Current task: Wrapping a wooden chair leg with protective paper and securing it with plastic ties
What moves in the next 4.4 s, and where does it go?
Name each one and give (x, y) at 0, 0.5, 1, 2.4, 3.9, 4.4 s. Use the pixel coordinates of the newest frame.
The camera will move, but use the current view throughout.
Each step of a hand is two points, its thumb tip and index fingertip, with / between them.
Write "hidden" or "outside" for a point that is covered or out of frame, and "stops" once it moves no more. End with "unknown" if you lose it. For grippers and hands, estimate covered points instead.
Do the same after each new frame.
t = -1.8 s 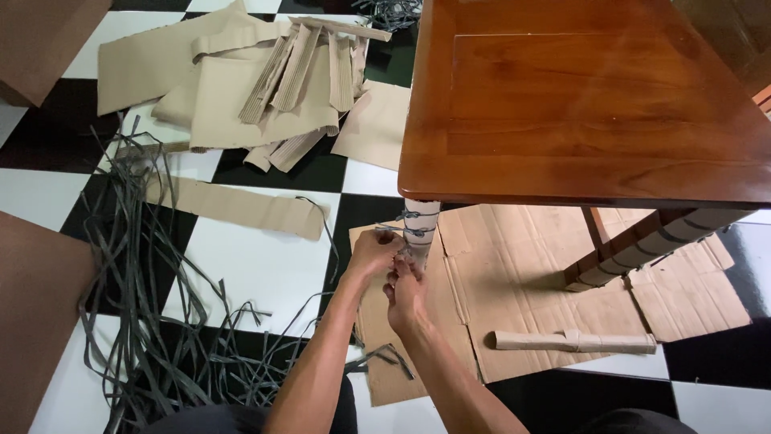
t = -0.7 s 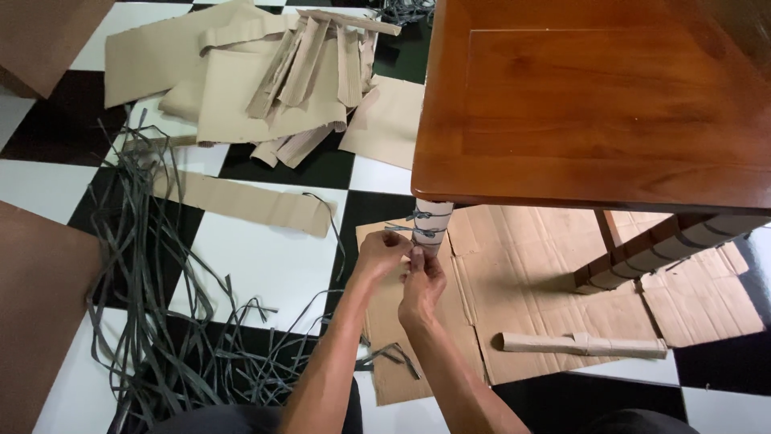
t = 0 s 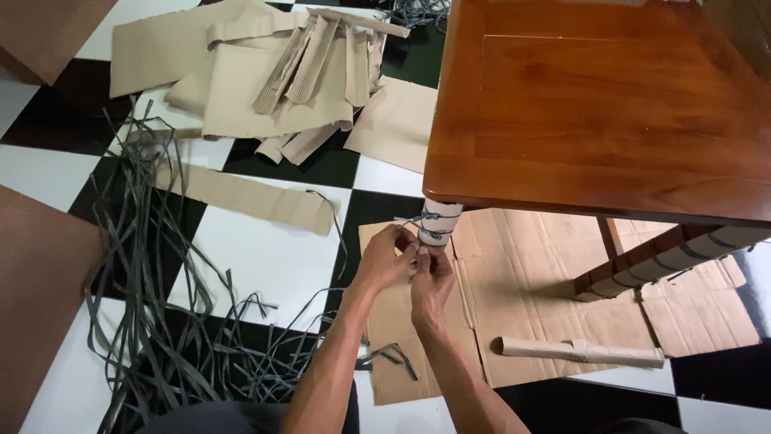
wooden chair: (599, 115) (599, 115) (599, 115) (605, 94) (643, 128) (626, 106)
dark plastic tie: (422, 247) (420, 249) (421, 247) (456, 272) stops
left hand: (414, 249)/(413, 248) (413, 247)/(415, 247) (412, 235)/(412, 239) outside (496, 184)/(485, 211) (316, 212)/(310, 205)
right hand: (424, 250)/(419, 253) (423, 250)/(417, 254) (428, 251)/(422, 253) (679, 194)/(671, 192) (751, 168)/(740, 167) (595, 189)/(560, 218)

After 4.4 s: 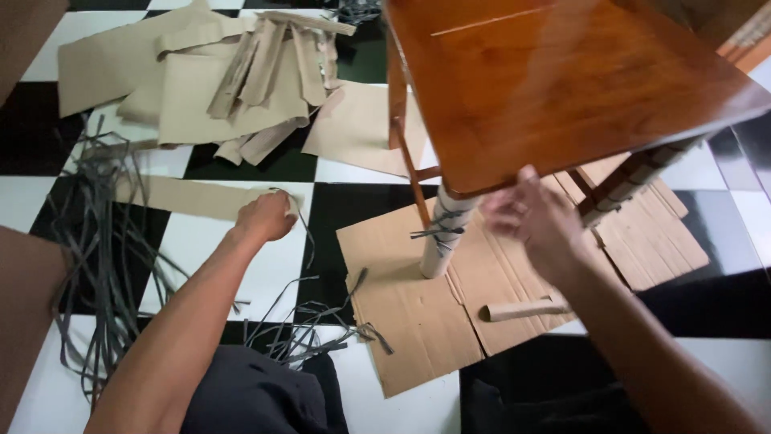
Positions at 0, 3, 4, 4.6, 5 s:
wooden chair: (548, 90) (488, 123) (522, 90) stops
square brown paper sheet: (364, 127) (335, 168) (347, 169) stops
left hand: (290, 218)/(284, 213) (343, 226)/(333, 237) (254, 337)/(248, 335) (265, 294)/(258, 280) (368, 280)/(381, 280)
right hand: (534, 164)/(508, 193) (518, 269)/(507, 276) outside/(386, 429) (374, 377)/(368, 366) (391, 291)/(385, 279)

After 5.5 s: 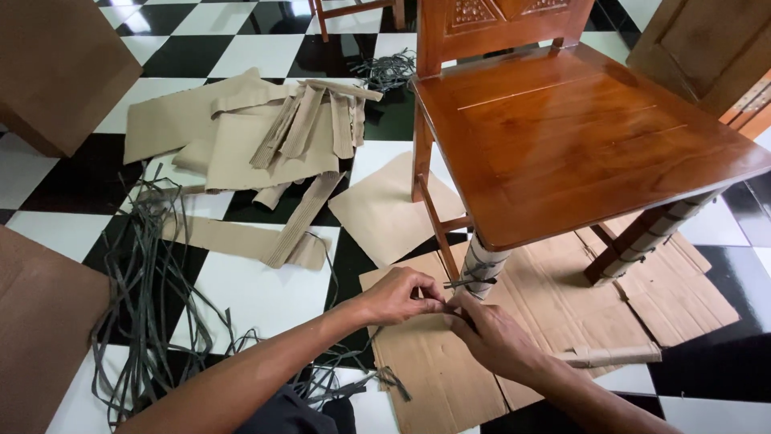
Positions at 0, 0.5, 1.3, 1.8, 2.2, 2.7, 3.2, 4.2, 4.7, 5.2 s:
dark plastic tie: (446, 304) (516, 273) (456, 265) (451, 284) (455, 310) (461, 304) (459, 307) (462, 318) stops
left hand: (437, 309)/(437, 308) (371, 271)/(368, 267) (457, 268)/(460, 272) (423, 289)/(419, 294) (434, 318)/(439, 322) (443, 323)/(453, 323) (445, 333)/(447, 329) (453, 315)/(459, 306) (455, 315)/(456, 314) (462, 315)/(464, 319)
right hand: (452, 319)/(456, 321) (588, 288)/(585, 293) (496, 272)/(488, 259) (502, 303)/(498, 308) (497, 331)/(487, 320) (494, 331)/(486, 332) (478, 328)/(476, 313) (469, 331)/(465, 321) (468, 327)/(470, 321) (464, 322)/(467, 323)

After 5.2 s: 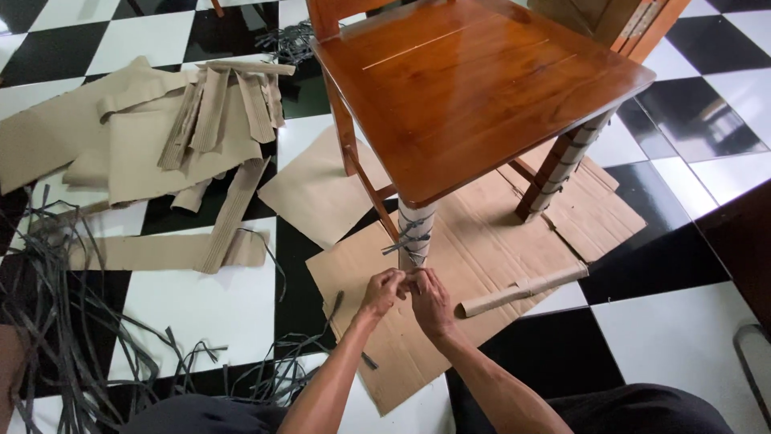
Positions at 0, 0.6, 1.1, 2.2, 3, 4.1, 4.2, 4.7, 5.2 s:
dark plastic tie: (407, 278) (407, 272) (409, 264) (416, 264) stops
left hand: (406, 275)/(410, 279) (392, 262)/(391, 263) (385, 257)/(386, 258) (411, 266)/(407, 265) (412, 273)/(408, 272) (409, 271)/(404, 267) (412, 272)/(409, 267) (407, 269)/(401, 265) (405, 262)/(397, 261)
right hand: (408, 282)/(410, 282) (415, 274)/(416, 275) (432, 268)/(431, 267) (425, 267)/(420, 270) (408, 278)/(407, 281) (418, 270)/(413, 272) (418, 268)/(413, 271) (421, 268)/(416, 270) (429, 292)/(424, 297)

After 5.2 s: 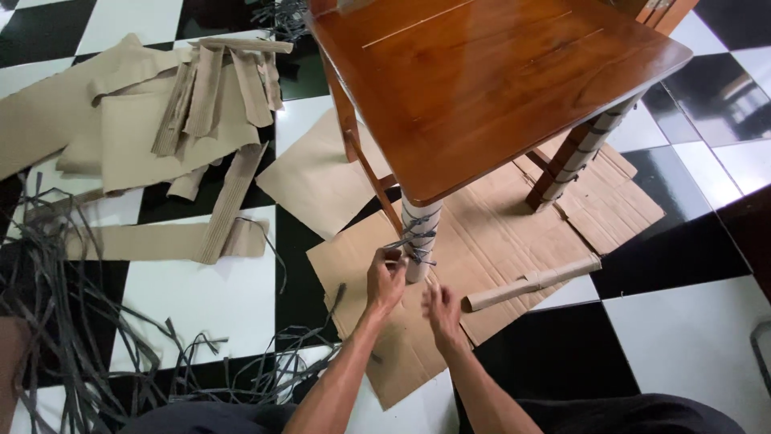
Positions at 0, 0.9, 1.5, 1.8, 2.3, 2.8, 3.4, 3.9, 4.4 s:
left hand: (407, 259)/(399, 257) (209, 220)/(206, 221) (197, 293)/(196, 292) (189, 288)/(188, 284) (174, 294)/(174, 290) (171, 298)/(171, 295) (167, 297)/(168, 290) unknown
right hand: (432, 288)/(427, 293) (505, 137)/(495, 129) (585, 40)/(561, 58) (581, 40)/(562, 62) (627, 33)/(608, 50) (662, 56)/(640, 69) (654, 63)/(642, 76) (634, 65)/(633, 76) (592, 65)/(578, 95)

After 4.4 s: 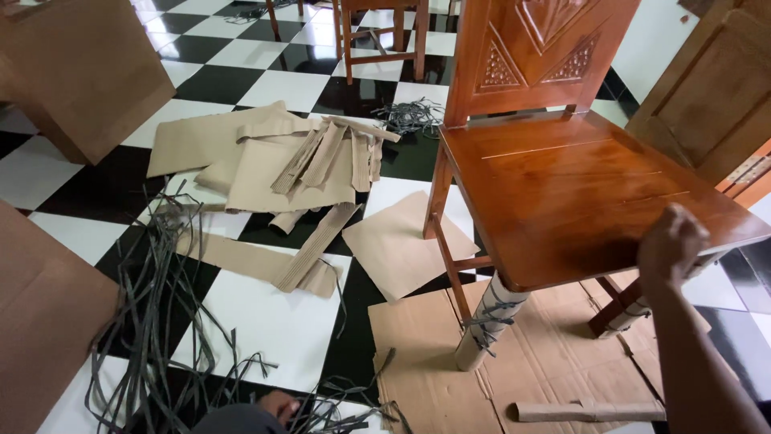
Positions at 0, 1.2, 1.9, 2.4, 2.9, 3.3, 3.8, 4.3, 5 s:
dark plastic tie: hidden (416, 293) (392, 291) (377, 338) (408, 353) (451, 359) (633, 338) (654, 349) (648, 360)
left hand: (294, 401)/(292, 403) (385, 244)/(388, 262) (325, 224)/(324, 241) (374, 318)/(376, 328) (421, 330)/(419, 346) (346, 283)/(344, 289) (286, 317)/(287, 316) (286, 298)/(270, 307) (279, 300)/(261, 313)
right hand: (675, 212)/(660, 233) (459, 320)/(457, 331) (468, 336)/(472, 348) (446, 385)/(444, 355) (434, 365)/(435, 380) (493, 365)/(498, 376) (646, 354)/(646, 354) (673, 363)/(678, 366) (665, 364)/(669, 369)

